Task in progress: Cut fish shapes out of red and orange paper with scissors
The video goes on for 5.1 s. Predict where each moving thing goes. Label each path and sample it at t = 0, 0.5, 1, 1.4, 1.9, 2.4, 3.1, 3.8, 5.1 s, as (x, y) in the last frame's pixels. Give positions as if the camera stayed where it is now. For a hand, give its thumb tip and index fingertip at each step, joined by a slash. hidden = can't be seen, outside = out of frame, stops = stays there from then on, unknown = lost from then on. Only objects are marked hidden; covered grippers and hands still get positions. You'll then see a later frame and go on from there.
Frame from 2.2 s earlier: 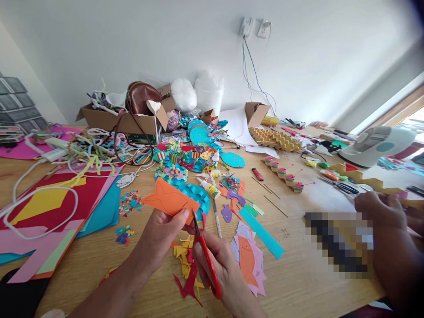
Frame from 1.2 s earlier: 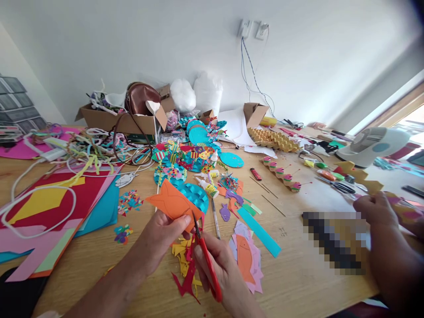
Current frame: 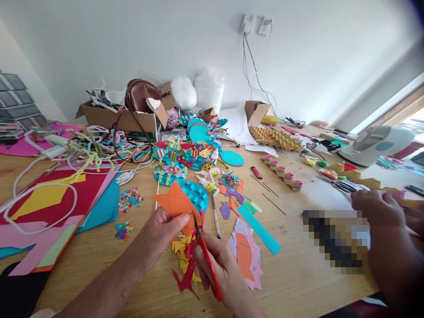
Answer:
orange paper fish: (177, 205) (179, 206) (180, 209) (181, 210) (181, 210) (180, 211) (181, 214) (181, 214) (187, 221)
left hand: (190, 214)/(191, 220) (190, 215)/(193, 216) (193, 219)/(198, 222) (194, 220)/(198, 229) (193, 219)/(195, 225) (192, 222)/(197, 225) (192, 218)/(194, 224) (193, 218)/(194, 223) (194, 217)/(196, 227)

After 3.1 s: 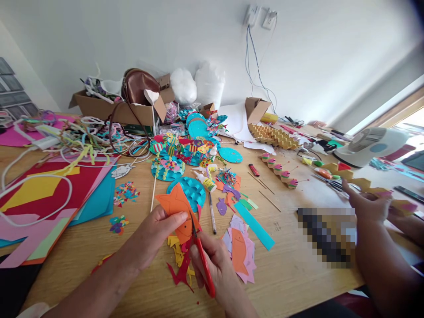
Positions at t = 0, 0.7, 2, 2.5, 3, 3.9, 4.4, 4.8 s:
orange paper fish: (178, 209) (178, 209) (183, 216) (182, 218) (182, 220) (182, 221) stops

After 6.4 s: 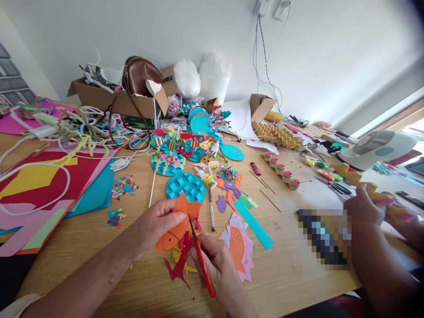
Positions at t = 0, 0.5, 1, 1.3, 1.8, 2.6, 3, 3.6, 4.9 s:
red-handled scissors: (199, 254) (199, 253) (198, 253) (200, 252) (204, 259) (206, 274) (206, 275) (206, 277) (207, 286)
orange paper fish: (179, 225) (179, 225) (179, 225) (177, 229) (189, 233) (197, 236) (198, 237) (202, 236) (201, 244)
left hand: (192, 215)/(199, 214) (192, 214)/(197, 216) (188, 208)/(183, 219) (190, 206)/(184, 215) (195, 210)/(190, 218) (191, 215)/(188, 227) (193, 216)/(188, 228) (193, 217)/(191, 229) (193, 217)/(186, 231)
right hand: (186, 248)/(200, 265) (187, 245)/(199, 265) (187, 247)/(201, 264) (186, 243)/(194, 263) (191, 236)/(183, 257) (192, 239)/(181, 254) (193, 241)/(181, 254) (194, 245)/(190, 255) (196, 244)/(180, 250)

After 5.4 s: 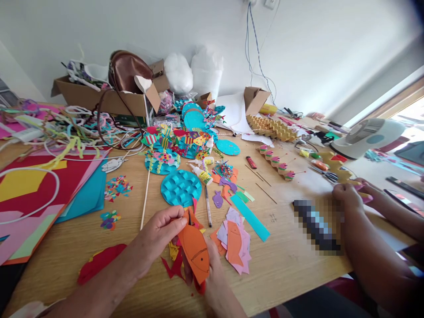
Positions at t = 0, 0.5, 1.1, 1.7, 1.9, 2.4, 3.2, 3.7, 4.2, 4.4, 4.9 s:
red-handled scissors: (202, 289) (202, 296) (215, 274) (197, 198) (203, 180) (210, 159) (193, 170) (179, 201) (181, 199) stops
orange paper fish: (194, 246) (195, 257) (175, 246) (170, 220) (170, 206) (159, 167) (133, 155) (131, 156) (136, 158) (138, 158) (141, 160)
left hand: (188, 219)/(179, 233) (192, 225)/(186, 238) (179, 224)/(169, 233) (180, 210)/(175, 216) (174, 184)/(174, 197) (183, 167)/(181, 164) (161, 155)/(162, 161) (165, 153)/(167, 155) (170, 157)/(170, 162) (169, 159)/(171, 164) (169, 161)/(173, 166)

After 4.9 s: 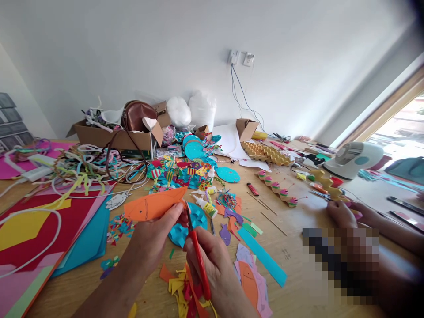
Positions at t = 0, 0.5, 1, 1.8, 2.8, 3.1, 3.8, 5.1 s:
red-handled scissors: (195, 246) (199, 249) (200, 253) (204, 252) (206, 256) (204, 255) (208, 257) (208, 260)
orange paper fish: (155, 205) (158, 203) (161, 203) (164, 206) (167, 206) (162, 206) (169, 209) (171, 209)
left hand: (180, 203)/(183, 208) (187, 205)/(190, 212) (187, 209)/(190, 217) (191, 211)/(193, 217) (190, 213)/(192, 219) (190, 210)/(192, 216) (194, 215)/(194, 221) (192, 222)/(198, 228)
right hand: (184, 235)/(194, 258) (188, 242)/(199, 263) (189, 247)/(202, 268) (191, 246)/(202, 269) (192, 252)/(204, 273) (192, 252)/(204, 271) (191, 255)/(205, 276) (194, 255)/(212, 276)

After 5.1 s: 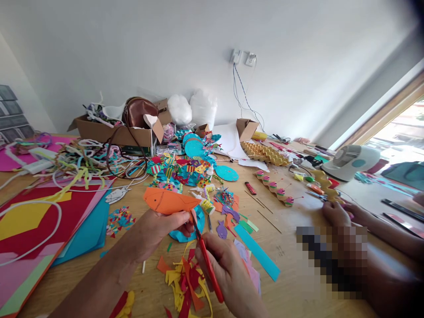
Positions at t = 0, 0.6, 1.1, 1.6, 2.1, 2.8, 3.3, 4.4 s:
red-handled scissors: (204, 251) (205, 251) (211, 254) (211, 259) (214, 255) (211, 254) (211, 255) (212, 257)
orange paper fish: (170, 202) (174, 203) (181, 209) (171, 233) (178, 229) (186, 233) (189, 239) (189, 242)
left hand: (190, 215)/(195, 221) (191, 219)/(197, 225) (173, 193)/(179, 193) (186, 223)/(185, 229) (194, 210)/(189, 215) (201, 215)/(195, 222) (203, 218)/(196, 225) (201, 216)/(195, 227)
right hand: (191, 246)/(207, 266) (197, 248)/(210, 266) (204, 248)/(216, 265) (205, 254)/(216, 267) (200, 247)/(211, 265) (200, 242)/(202, 262) (200, 244)/(199, 261) (201, 244)/(204, 267)

